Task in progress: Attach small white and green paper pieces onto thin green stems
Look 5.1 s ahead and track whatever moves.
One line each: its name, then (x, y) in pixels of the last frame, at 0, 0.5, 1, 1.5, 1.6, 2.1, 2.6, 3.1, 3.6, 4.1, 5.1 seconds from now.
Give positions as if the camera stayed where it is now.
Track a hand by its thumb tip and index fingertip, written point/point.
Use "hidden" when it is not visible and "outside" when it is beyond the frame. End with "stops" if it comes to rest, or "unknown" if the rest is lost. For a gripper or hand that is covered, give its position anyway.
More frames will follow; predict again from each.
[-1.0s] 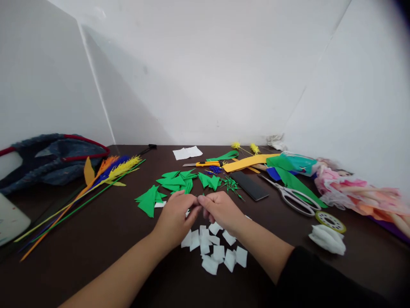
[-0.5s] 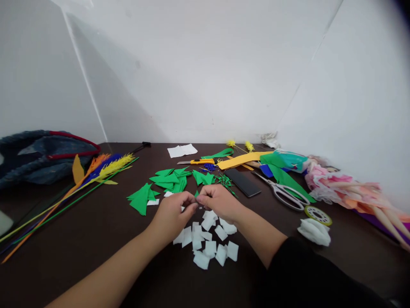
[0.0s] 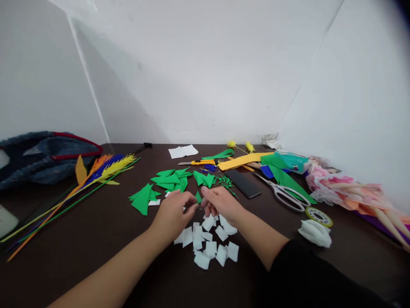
left hand: (196, 205)/(196, 207) (196, 207)/(195, 213) (189, 203)/(186, 208) (190, 206)/(189, 210) (191, 206)/(189, 210) (191, 204)/(190, 210) (196, 203)/(195, 208) (196, 201)/(193, 206) (188, 200)/(184, 208) (189, 203)/(188, 211) (192, 200)/(191, 208)
right hand: (201, 188)/(203, 207) (199, 202)/(204, 210) (202, 184)/(200, 204) (196, 196)/(200, 208) (197, 197)/(201, 206) (205, 183)/(204, 199) (202, 196)/(205, 206) (205, 199)/(206, 204) (204, 202)/(204, 205) (198, 197)/(198, 204) (199, 198)/(201, 204)

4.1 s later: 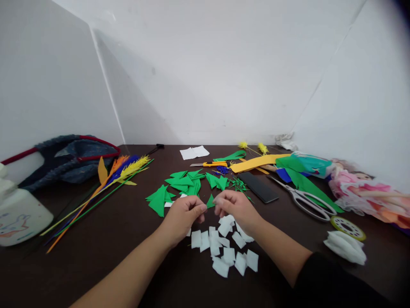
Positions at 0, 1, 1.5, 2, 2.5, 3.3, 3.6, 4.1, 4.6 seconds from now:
thin green stem: (211, 206) (213, 206) (217, 204) (223, 197) hidden hidden hidden hidden hidden
left hand: (207, 206)/(205, 215) (210, 204)/(209, 213) (215, 204)/(213, 214) (207, 195)/(205, 203) (196, 192)/(194, 197) (185, 205)/(186, 206) (205, 205)/(205, 203) (208, 205)/(207, 207) (207, 201)/(207, 203)
right hand: (216, 201)/(215, 208) (217, 202)/(219, 208) (218, 199)/(223, 210) (228, 199)/(231, 203) (261, 171)/(258, 172) (220, 206)/(218, 208) (220, 206)/(217, 206) (221, 207)/(219, 207) (223, 206)/(221, 206)

